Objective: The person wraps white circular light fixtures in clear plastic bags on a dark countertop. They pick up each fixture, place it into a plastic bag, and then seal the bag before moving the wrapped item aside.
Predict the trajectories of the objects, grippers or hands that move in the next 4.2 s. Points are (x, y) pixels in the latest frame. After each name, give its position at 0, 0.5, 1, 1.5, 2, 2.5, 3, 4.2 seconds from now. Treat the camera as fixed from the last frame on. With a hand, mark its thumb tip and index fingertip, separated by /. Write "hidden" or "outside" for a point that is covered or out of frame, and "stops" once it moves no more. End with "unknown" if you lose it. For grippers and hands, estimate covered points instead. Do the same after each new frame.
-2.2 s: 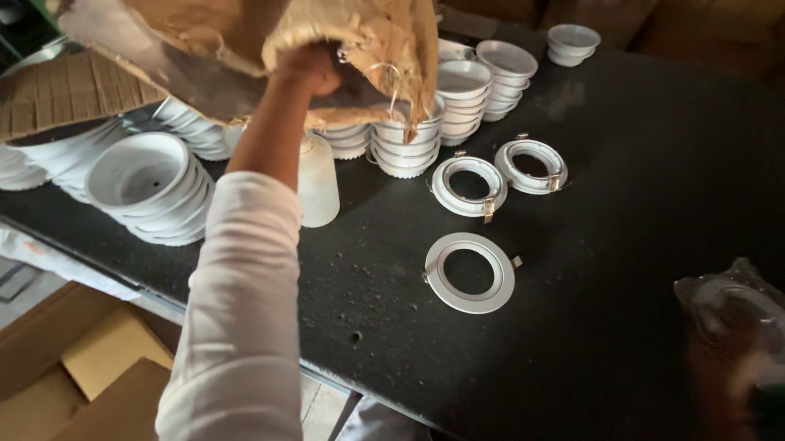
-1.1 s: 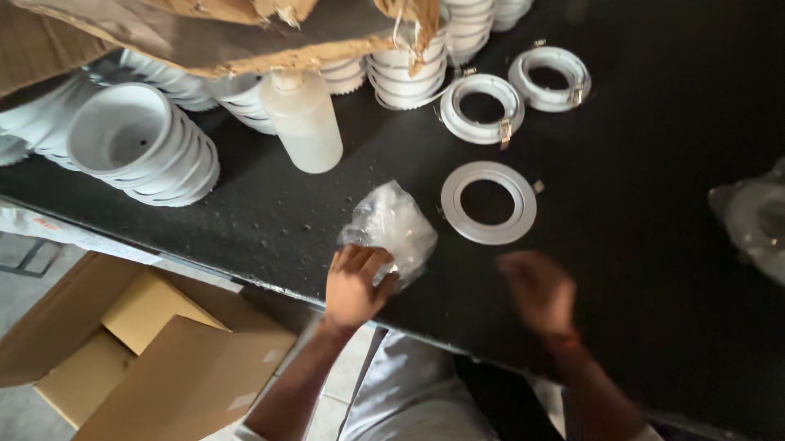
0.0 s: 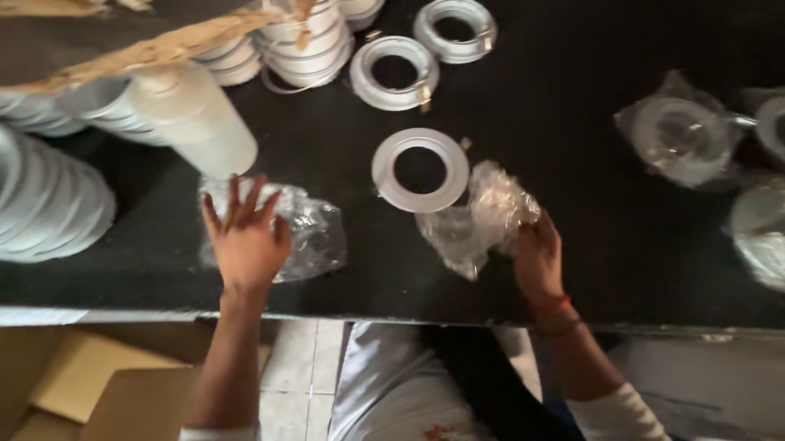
clear plastic bag: (481, 218) (543, 197) (474, 227) (482, 248) (511, 243) (530, 199) (524, 219) (524, 216)
clear plastic bag: (288, 211) (322, 164) (289, 185) stops
clear plastic bag: (276, 239) (250, 252) stops
left hand: (293, 221)/(288, 195) (333, 190)/(309, 151) (422, 239)/(421, 225) (437, 274)/(440, 258) (459, 265)/(463, 251) (528, 282)/(536, 270) (568, 316)/(562, 305) (503, 270)/(498, 251)
right hand: (520, 229)/(514, 207) (543, 210)/(532, 194) (511, 231)/(505, 235) (527, 223)/(528, 221) (556, 217)/(561, 211) (506, 265)/(501, 242) (477, 217)/(498, 187) (516, 195)/(534, 176)

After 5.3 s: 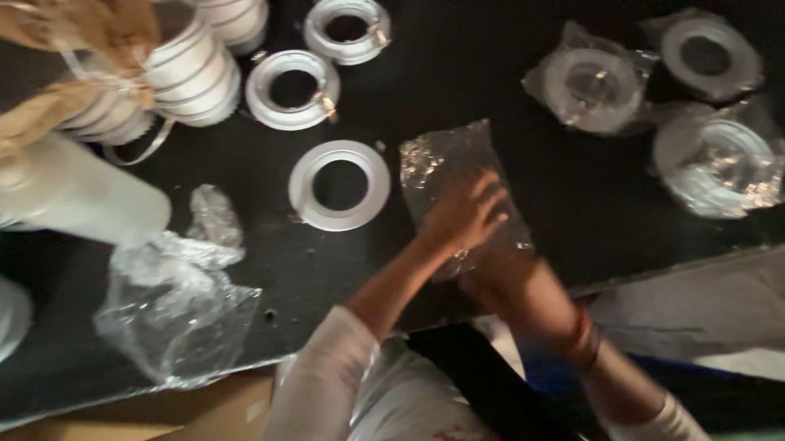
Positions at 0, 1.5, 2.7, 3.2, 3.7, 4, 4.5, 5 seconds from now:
white ring light fixture: (340, 185) (489, 263) (437, 216) (425, 216) (418, 231) (455, 251) (448, 285) (450, 269)
clear plastic bag: (461, 196) (434, 201) (433, 213) (425, 224) (421, 228) (461, 231) (453, 279) (451, 264)
left hand: (504, 227)/(504, 193) (488, 229)/(494, 205) (402, 274)/(401, 261) (381, 305)/(396, 284) (442, 256)/(466, 230) (466, 293)/(465, 221) (446, 293)/(453, 250) (441, 267)/(460, 267)
right hand: (472, 288)/(462, 274) (519, 252)/(508, 245) (442, 262)/(445, 241) (471, 314)/(480, 289) (461, 259)/(459, 249) (491, 217)/(492, 210) (491, 282)/(480, 279) (456, 270)/(464, 243)

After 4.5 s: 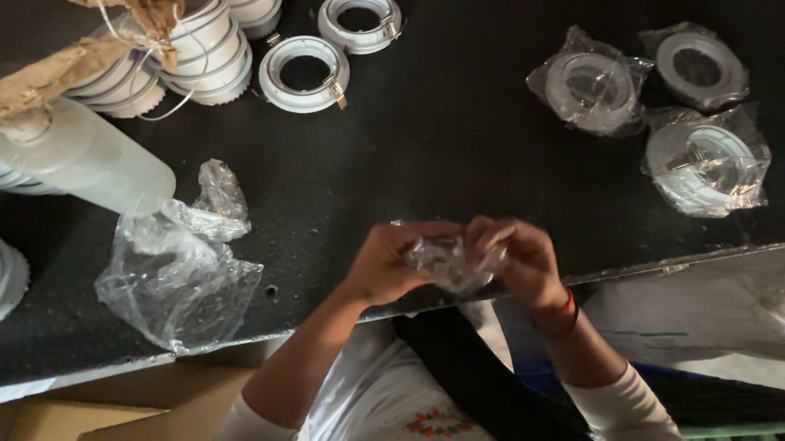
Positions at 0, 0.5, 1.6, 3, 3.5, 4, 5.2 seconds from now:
white ring light fixture: (451, 260) (453, 245) (444, 245) (629, 20) hidden hidden (717, 62)
clear plastic bag: (454, 260) (453, 245) (446, 245) (630, 19) hidden hidden (715, 60)
clear plastic bag: (216, 203) (216, 203) (216, 203) (216, 203) (216, 203) (216, 203) (416, 202)
left hand: (447, 274)/(455, 233) (443, 248)/(462, 247) (448, 253)/(450, 233) (388, 235)/(381, 224) (406, 238)/(397, 228) (284, 222)/(279, 181) (343, 174)/(343, 185)
right hand: (491, 263)/(481, 259) (457, 253)/(467, 226) (462, 236)/(463, 221) (656, 69)/(674, 46) unknown

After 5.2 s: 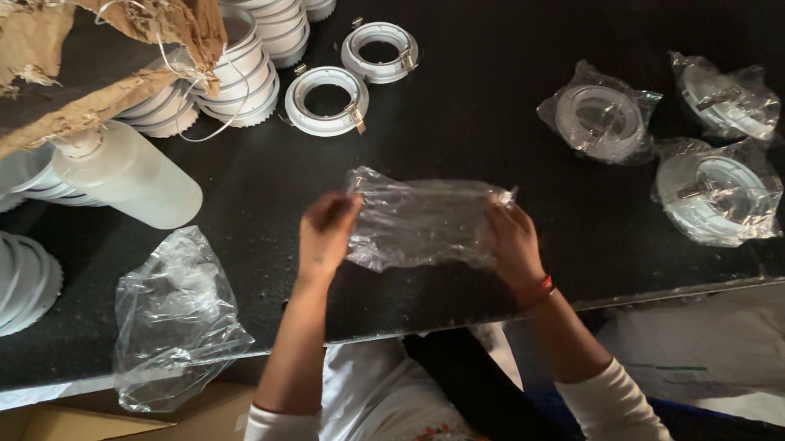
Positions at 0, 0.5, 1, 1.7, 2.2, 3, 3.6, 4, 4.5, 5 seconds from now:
white ring light fixture: (326, 100) (326, 100) (326, 100) (326, 100) (326, 100) (326, 100) (326, 100) (332, 110) (518, 233) (519, 265)
clear plastic bag: (427, 223) (361, 185) (404, 213) (440, 224) (419, 212) (415, 235) (396, 220) (378, 220) (393, 210) (397, 205)
left hand: (359, 195)/(358, 205) (385, 219)/(370, 221) (390, 230)/(389, 219) (466, 293)/(471, 279) (427, 294)/(424, 279) (463, 252)/(454, 209) (420, 273)/(420, 264) (408, 265)/(406, 260) (442, 232)/(437, 228) (435, 244)/(430, 241)
right hand: (498, 207)/(486, 207) (459, 218)/(459, 206) (457, 265)/(454, 257) (393, 203)/(414, 166) (375, 200)/(408, 159) (400, 326)/(389, 290) (364, 152)/(349, 110) (348, 169)/(338, 137) (530, 302)/(517, 258) (523, 334)/(514, 291)

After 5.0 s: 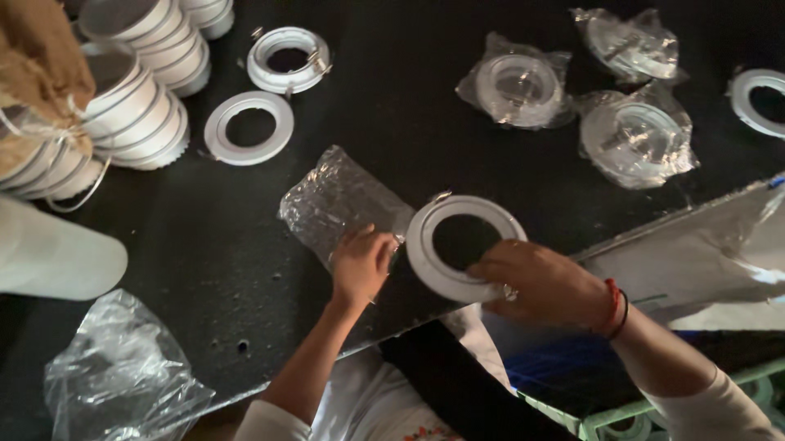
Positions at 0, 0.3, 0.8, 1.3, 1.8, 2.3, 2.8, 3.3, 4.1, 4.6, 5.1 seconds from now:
white ring light fixture: (466, 246) (452, 271) (440, 275) (419, 252) (401, 201) (373, 202) (371, 218) (412, 234) (394, 251) (382, 278) (384, 264)
clear plastic bag: (343, 211) (357, 217) (355, 210) (374, 197) (404, 206) (372, 211) (375, 227) (417, 218) (397, 249) (385, 277) (384, 264)
left hand: (391, 241)/(386, 238) (390, 226)/(387, 228) (409, 224)/(402, 216) (419, 235)/(414, 227) (456, 288)/(456, 269) (351, 278)/(350, 262) (341, 290)/(311, 251) (419, 262)/(412, 207) (390, 263)/(385, 224) (384, 285)/(381, 255) (377, 277)/(391, 240)
right hand: (488, 310)/(471, 271) (476, 338)/(455, 300) (458, 341)/(439, 311) (435, 310)/(416, 280) (404, 259)/(397, 234) (383, 254)/(380, 220) (441, 272)/(436, 236) (436, 214)/(429, 201) (423, 257)/(407, 242) (420, 276)/(391, 276) (405, 290)/(402, 278)

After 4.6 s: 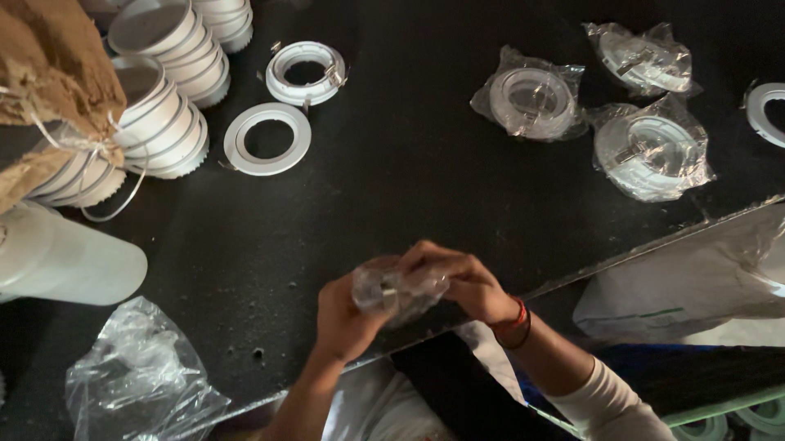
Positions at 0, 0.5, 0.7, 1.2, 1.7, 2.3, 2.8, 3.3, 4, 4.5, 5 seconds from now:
white ring light fixture: (395, 288) (396, 275) (396, 276) (408, 280) (399, 276) (391, 273) (385, 283) (380, 291) (567, 10) (549, 28) (520, 42)
clear plastic bag: (642, 59) (642, 59) (642, 59) (642, 59) (642, 59) (642, 59) (642, 59) (642, 59) (564, 10) (546, 25) (518, 41)
clear plastic bag: (399, 288) (396, 275) (396, 276) (408, 283) (399, 276) (391, 273) (385, 283) (377, 294) (564, 10) (546, 26) (518, 41)
left hand: (397, 296)/(394, 265) (391, 287)/(404, 250) (396, 285)/(398, 244) (396, 293)/(414, 269) (372, 308)/(405, 263) (409, 286)/(389, 247) (375, 293)/(369, 280) (349, 308)/(345, 292) (356, 283)/(347, 279) (359, 286)/(350, 283) (362, 277)/(355, 271)
right hand: (434, 287)/(405, 287) (419, 301)/(417, 289) (416, 290)/(414, 258) (419, 287)/(413, 265) (415, 266)/(408, 248) (411, 265)/(407, 249) (395, 292)/(389, 277) (392, 319)/(382, 298) outside/(609, 5) (539, 21)/(529, 17) (529, 319)/(476, 339)

